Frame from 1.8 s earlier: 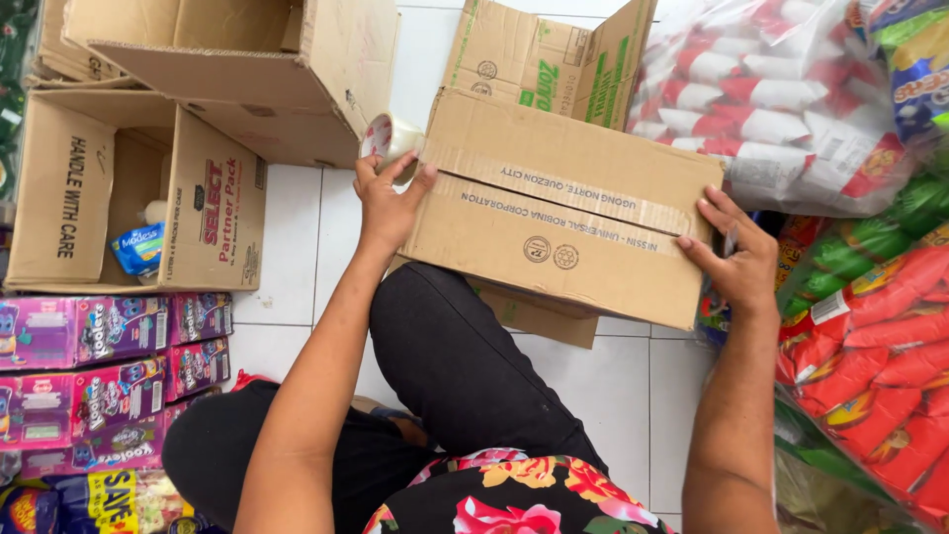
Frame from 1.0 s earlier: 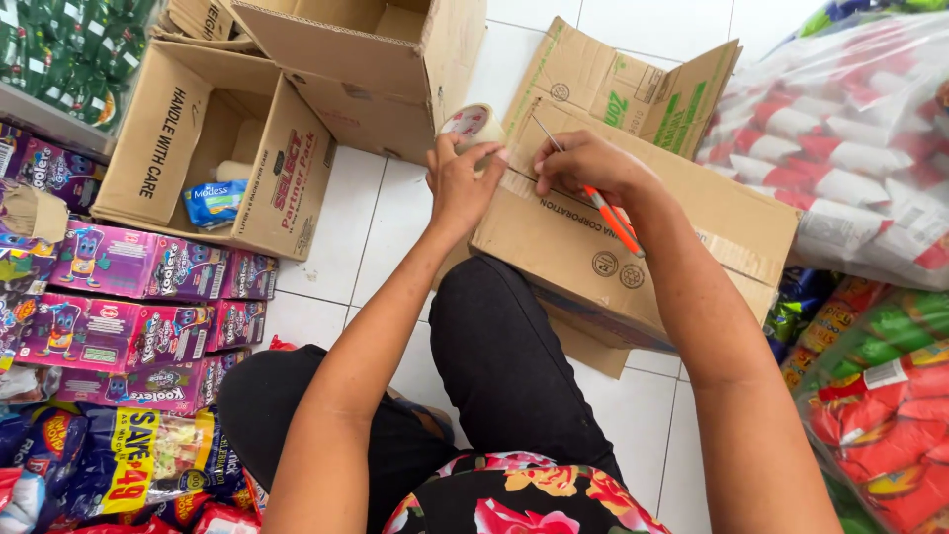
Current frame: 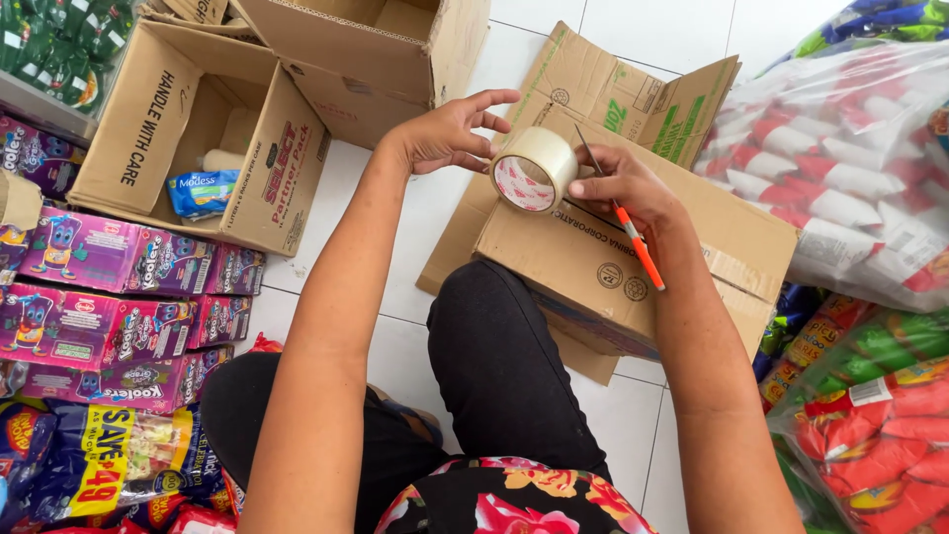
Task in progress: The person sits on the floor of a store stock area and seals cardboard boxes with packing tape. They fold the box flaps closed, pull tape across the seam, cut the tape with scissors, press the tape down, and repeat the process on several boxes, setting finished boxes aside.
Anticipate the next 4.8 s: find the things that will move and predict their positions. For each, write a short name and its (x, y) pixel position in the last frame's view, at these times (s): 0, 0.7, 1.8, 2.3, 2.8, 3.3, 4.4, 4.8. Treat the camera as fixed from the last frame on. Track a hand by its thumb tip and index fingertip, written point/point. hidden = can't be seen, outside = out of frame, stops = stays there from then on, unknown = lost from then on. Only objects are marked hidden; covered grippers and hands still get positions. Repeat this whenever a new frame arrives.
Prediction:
roll of clear packing tape: (532, 169) (518, 163) (526, 152) (586, 160) (678, 194) (720, 199) (920, 271) (939, 291)
orange-handled scissors: (624, 217) (621, 220) (631, 228) (626, 221) (670, 243) (676, 253) (833, 338) (805, 348)
left hand: (496, 155)/(518, 97) (483, 141)/(502, 95) (516, 162)/(505, 138) (544, 212)/(524, 130) (518, 181)/(526, 141) (530, 164)/(538, 122) (603, 112)/(590, 112) (602, 113)/(586, 111)
right hand: (572, 187)/(569, 175) (579, 178)/(580, 180) (602, 160)/(597, 175) (588, 165)/(587, 171) (627, 213)/(634, 204) (654, 206)/(637, 214) (784, 293)/(784, 293) (782, 290)/(767, 304)

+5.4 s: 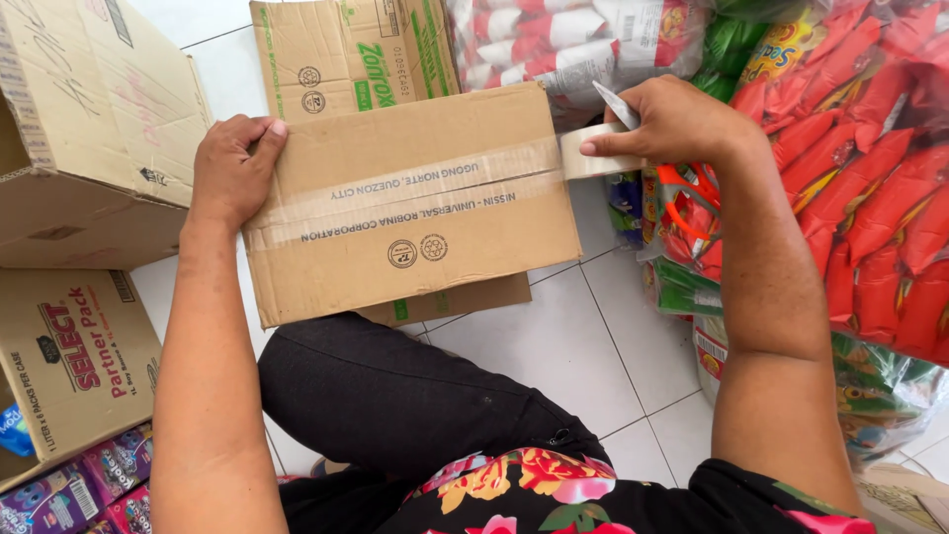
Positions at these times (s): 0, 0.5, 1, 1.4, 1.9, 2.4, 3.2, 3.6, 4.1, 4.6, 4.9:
brown Nissin noodle cardboard box: (411, 202) (406, 206) (285, 282) (357, 289) (326, 245) (350, 263) (350, 263) (350, 263) (350, 263) (283, 195) (311, 155)
roll of clear packing tape: (599, 153) (580, 173) (539, 233) (539, 233) (539, 233) (539, 233) (552, 243) (537, 241) (489, 266) (440, 272) (319, 293)
orange-handled scissors: (670, 175) (630, 185) (574, 309) (562, 308) (502, 310) (481, 368) (625, 297) (554, 329) (565, 209) (440, 132) (431, 184)
left hand: (282, 127)/(278, 130) (273, 132)/(269, 129) (371, 256)/(300, 212) (505, 245)/(442, 185) (494, 246)/(452, 179) (520, 247)/(510, 213) (541, 218)/(536, 213) (515, 230)/(504, 219) (499, 220)/(441, 222) (469, 220)/(406, 221) (370, 240)/(335, 227)
right hand: (588, 153)/(618, 149) (570, 164)/(595, 153) (543, 251)/(559, 209) (530, 271)/(544, 218) (484, 276)/(485, 230) (477, 357)/(474, 354) (624, 337)/(608, 300) (576, 323)/(522, 325) (538, 214)/(557, 169) (414, 150)/(427, 102) (402, 192)/(423, 160)

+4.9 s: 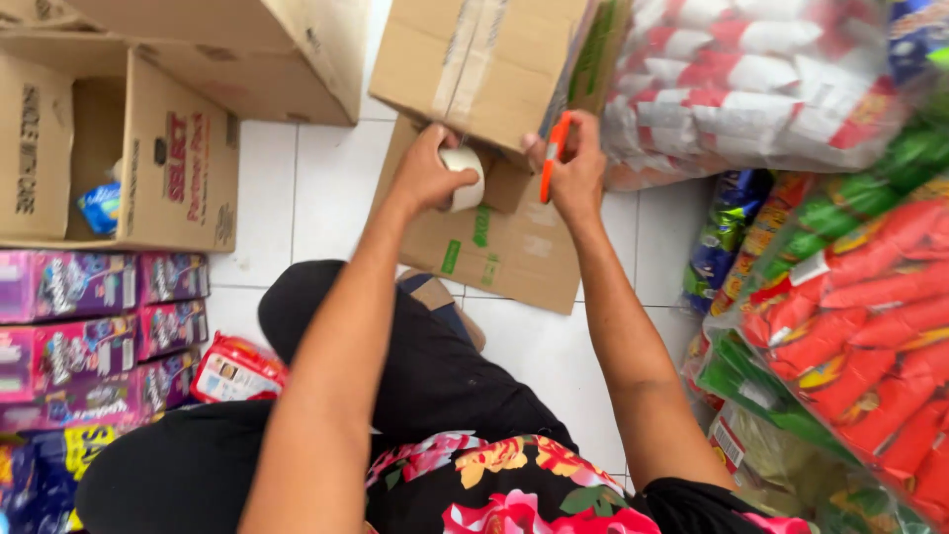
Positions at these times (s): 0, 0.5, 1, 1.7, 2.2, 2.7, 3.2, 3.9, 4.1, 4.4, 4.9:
brown Nissin noodle cardboard box: (482, 59) (450, 42) (450, 42) (450, 42) (450, 42) (450, 42) (450, 42) (450, 42) (450, 42) (472, 35) (516, 8)
roll of clear packing tape: (463, 177) (375, 118) (329, 101) (351, 137) (352, 148) (355, 151) (358, 155) (305, 140) (318, 132) (302, 89) (321, 3)
orange-handled scissors: (556, 145) (531, 160) (505, 158) (489, 152) (469, 158) (468, 160) (486, 168) (510, 274) (480, 238) stops
left hand: (472, 170)/(445, 143) (448, 170)/(447, 137) (452, 177)/(457, 150) (457, 171)/(459, 166) (453, 169)/(460, 166) (455, 174)/(461, 168) (460, 182)/(467, 175) (395, 176)/(398, 169) (402, 167)/(404, 162) (411, 157)/(413, 153) (419, 95)/(422, 89)
right hand: (527, 140)/(559, 120) (531, 178)/(559, 122) (511, 193)/(554, 163) (496, 187)/(543, 152) (475, 193)/(524, 170) (476, 194)/(520, 167) (497, 202)/(535, 179) (519, 282)/(531, 263) (446, 204)/(444, 174) (447, 145)/(436, 94) (533, 152)/(535, 145)

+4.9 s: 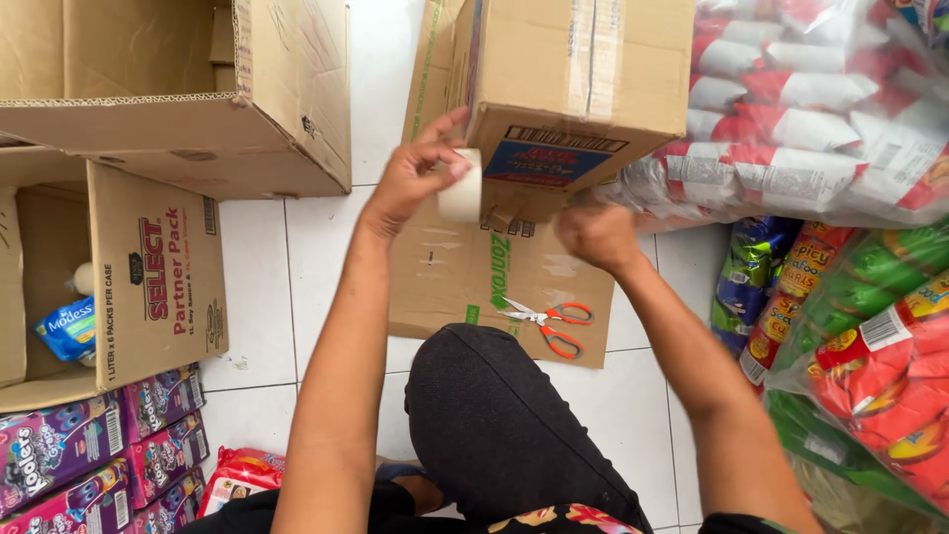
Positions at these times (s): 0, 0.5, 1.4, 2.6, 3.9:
brown Nissin noodle cardboard box: (575, 82) (558, 86) (453, 102) (424, 98) (385, 93)
roll of clear packing tape: (460, 185) (468, 177) (360, 237) (396, 201) (397, 306)
orange-handled scissors: (546, 320) (546, 320) (546, 320) (546, 320) (589, 344)
flattened Zonrox carton with green print: (504, 260) (504, 260) (504, 260) (504, 260) (497, 221)
left hand: (464, 173)/(466, 166) (465, 144)/(468, 144) (367, 231)/(366, 223) (393, 201)/(394, 197) (401, 284)/(398, 289)
right hand: (571, 211)/(572, 203) (624, 66)/(606, 57) (608, 158)/(581, 141) (473, 159)/(492, 140) (557, 301)/(559, 296)

